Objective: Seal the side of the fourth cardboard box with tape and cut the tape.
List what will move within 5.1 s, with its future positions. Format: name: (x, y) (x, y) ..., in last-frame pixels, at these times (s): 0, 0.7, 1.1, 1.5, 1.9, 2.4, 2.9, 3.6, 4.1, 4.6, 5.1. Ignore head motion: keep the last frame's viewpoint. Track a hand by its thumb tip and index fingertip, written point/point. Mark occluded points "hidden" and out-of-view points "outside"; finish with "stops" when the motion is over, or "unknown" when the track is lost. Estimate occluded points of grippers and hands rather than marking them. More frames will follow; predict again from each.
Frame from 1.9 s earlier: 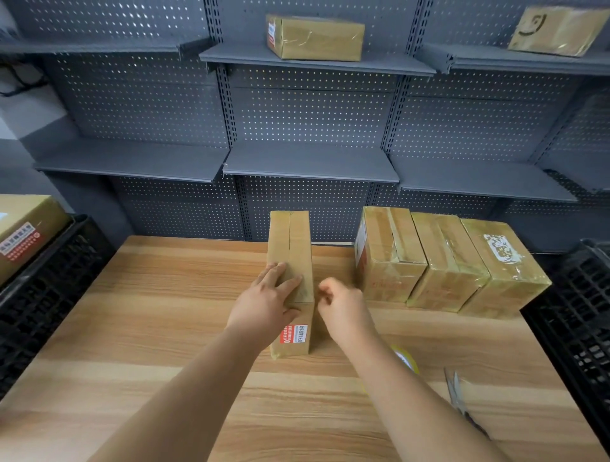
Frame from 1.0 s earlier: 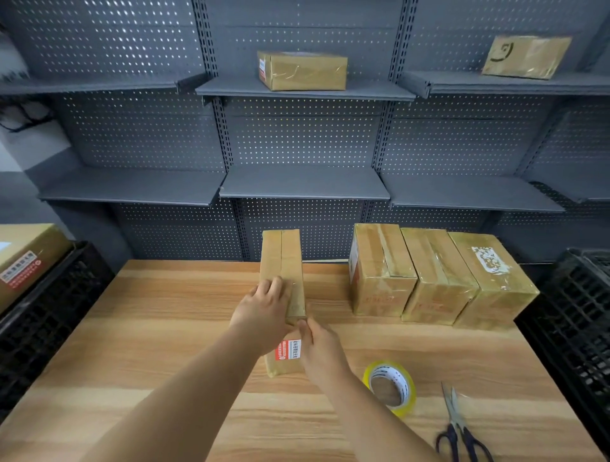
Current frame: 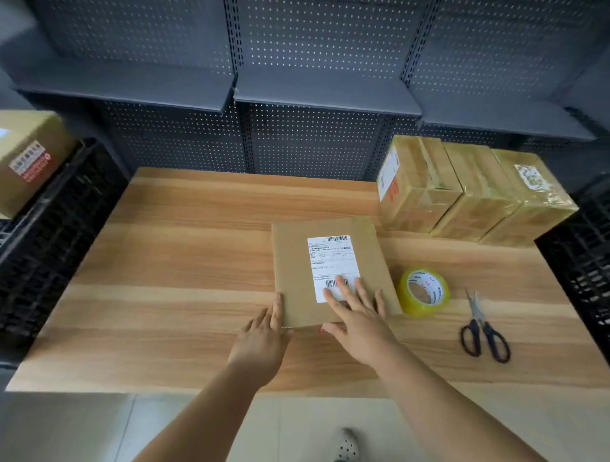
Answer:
flat cardboard box with shipping label: (331, 271) (369, 308) stops
roll of yellowish packing tape: (423, 291) (423, 291) (426, 287) (501, 314) (483, 363) outside (303, 457) outside outside (325, 460) (319, 450)
left hand: (291, 324)/(273, 290) (395, 332)/(391, 309) (432, 309)/(435, 290) (506, 333)/(498, 329) (493, 372)/(477, 361) outside/(329, 442) (315, 456)/(307, 430) outside (316, 442)/(310, 445) (323, 442)/(325, 441) (318, 432)/(318, 436)
right hand: (322, 322)/(325, 287) (460, 339)/(458, 330) (511, 344)/(502, 335) (513, 310)/(516, 288) (505, 332)/(497, 333) (362, 405)/(360, 421) (311, 364)/(311, 372) (331, 403)/(331, 412) (318, 414)/(315, 426) (311, 350)/(311, 352) (304, 344)/(302, 343)

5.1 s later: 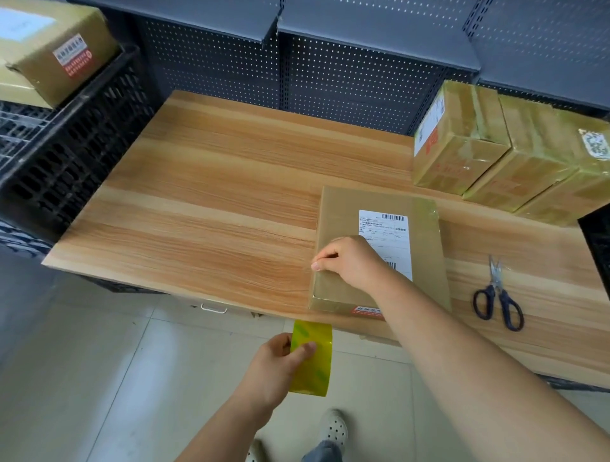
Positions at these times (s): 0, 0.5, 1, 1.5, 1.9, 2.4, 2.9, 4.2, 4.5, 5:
roll of yellowish packing tape: (311, 358) (309, 357) (313, 359) (316, 356) (320, 357) (326, 356) (335, 356) (340, 377) stops
scissors with dark blue handles: (498, 291) (498, 291) (498, 291) (498, 291) (498, 291) (498, 291) (496, 289) (478, 324) (473, 320) (511, 317)
left hand: (313, 343)/(312, 348) (310, 344)/(312, 347) (315, 347)/(315, 353) (321, 341)/(303, 328) (326, 339)/(309, 322) (329, 341)/(321, 327) (328, 328)/(326, 325) (338, 361)/(335, 343) stops
right hand: (312, 265)/(310, 264) (310, 270)/(308, 266) (331, 250)/(326, 243) (327, 279)/(329, 254) (329, 278)/(329, 252) (356, 256)/(354, 229) (479, 292)/(493, 307) (463, 329)/(474, 353) (466, 329)/(491, 343) (491, 323)/(512, 334)

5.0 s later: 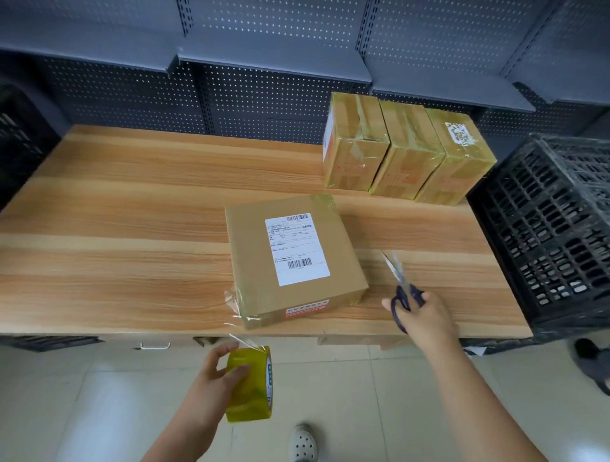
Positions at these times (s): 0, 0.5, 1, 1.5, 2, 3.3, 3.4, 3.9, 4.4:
roll of yellowish packing tape: (250, 383) (243, 391) (238, 405) (237, 404) (239, 400) (244, 398) (242, 398) (240, 416) (226, 414)
scissors with dark blue handles: (404, 290) (347, 329) (307, 345) (291, 347) (289, 343) (298, 343) (306, 341) (311, 347) (286, 328)
left hand: (247, 367)/(245, 349) (247, 370)/(240, 351) (247, 378)/(240, 362) (247, 374)/(239, 361) (226, 353)/(234, 361) (233, 352)/(236, 364) (231, 352)/(234, 365) (236, 370)/(241, 376) (234, 390)/(227, 380)
right hand: (388, 299)/(408, 305) (340, 370)/(354, 338) (306, 373)/(313, 351) (286, 370)/(296, 354) (294, 367)/(302, 349) (295, 363)/(306, 350) (302, 361)/(315, 349) (310, 369)/(328, 349) (281, 349)/(298, 335)

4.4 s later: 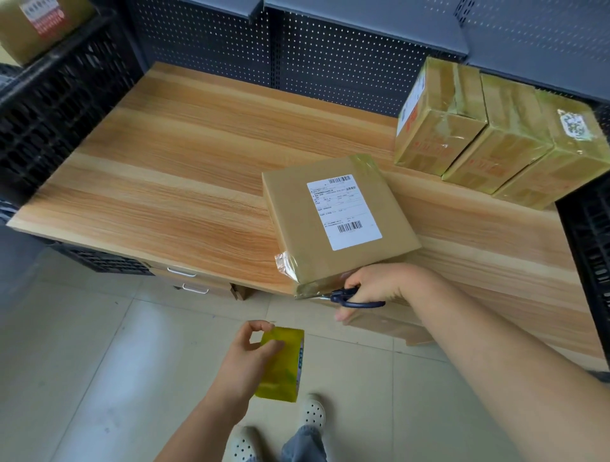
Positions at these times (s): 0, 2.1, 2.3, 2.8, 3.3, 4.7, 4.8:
flat cardboard box with shipping label: (338, 222) (338, 222) (338, 222) (313, 175) (315, 161) (319, 170) (319, 170)
roll of yellowish packing tape: (280, 364) (381, 297) (379, 284) stops
scissors with dark blue handles: (341, 297) (318, 255) (315, 252) (312, 257) (333, 274) (529, 281) (519, 285)
left hand: (280, 344)/(275, 333) (358, 324)/(369, 292) (337, 303)/(348, 290) (289, 221)/(298, 205) (291, 182)/(298, 163) (471, 145)/(469, 155) (466, 167)/(472, 170)
right hand: (334, 316)/(352, 306) (326, 262)/(338, 252) (324, 257)/(335, 248) (314, 266)/(331, 260) (329, 299)/(345, 271) (545, 301)/(532, 288) (533, 298)/(520, 294)

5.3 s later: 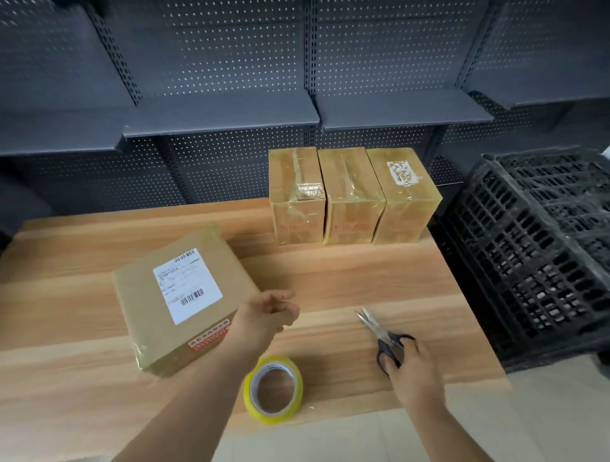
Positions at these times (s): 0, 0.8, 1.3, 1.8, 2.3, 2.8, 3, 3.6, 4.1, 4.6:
flat cardboard box with shipping label: (185, 298) (185, 298) (185, 298) (185, 298) (185, 298) (185, 298) (188, 293) (191, 290) (199, 280) (194, 282)
left hand: (295, 314)/(292, 295) (318, 320)/(326, 319) (309, 318)/(310, 313) (278, 340)/(279, 333) (177, 381)/(178, 374) (154, 389)/(144, 384) (150, 374)/(149, 382) (149, 376)/(142, 379) (127, 372)/(119, 368) (138, 362)/(128, 348)
right hand: (386, 354)/(395, 341) (324, 310)/(324, 310) (367, 315)/(371, 315) (386, 315)/(388, 316) (315, 313)/(320, 309) (166, 361)/(165, 334) (160, 373)/(163, 339) (162, 368)/(162, 331) (159, 354)/(162, 318) (161, 353)/(163, 315)

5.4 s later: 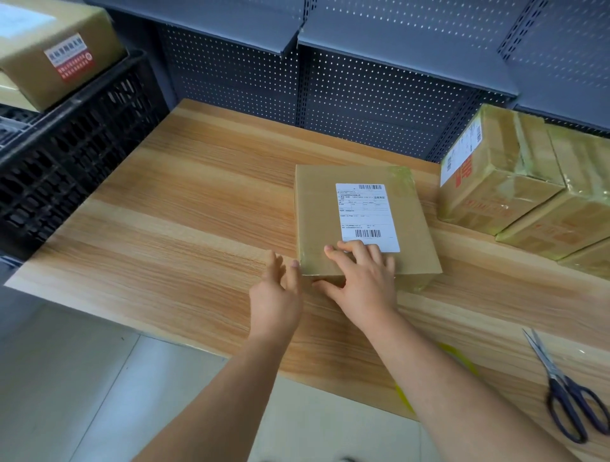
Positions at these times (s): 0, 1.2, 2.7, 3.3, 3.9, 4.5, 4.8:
flat cardboard box with shipping label: (366, 225) (365, 231) (327, 221) (348, 206) (376, 202) (380, 197) (401, 181)
left hand: (294, 259)/(275, 246) (318, 284)/(328, 259) (360, 281)/(369, 259) (378, 252)/(387, 221) (369, 231)/(384, 200) (375, 227)/(384, 188) (393, 208)/(385, 156)
right hand: (316, 282)/(329, 249) (363, 288)/(355, 269) (385, 288)/(397, 297) (411, 255)/(417, 233) (398, 238)/(385, 207) (407, 230)/(409, 186) (426, 218)/(431, 179)

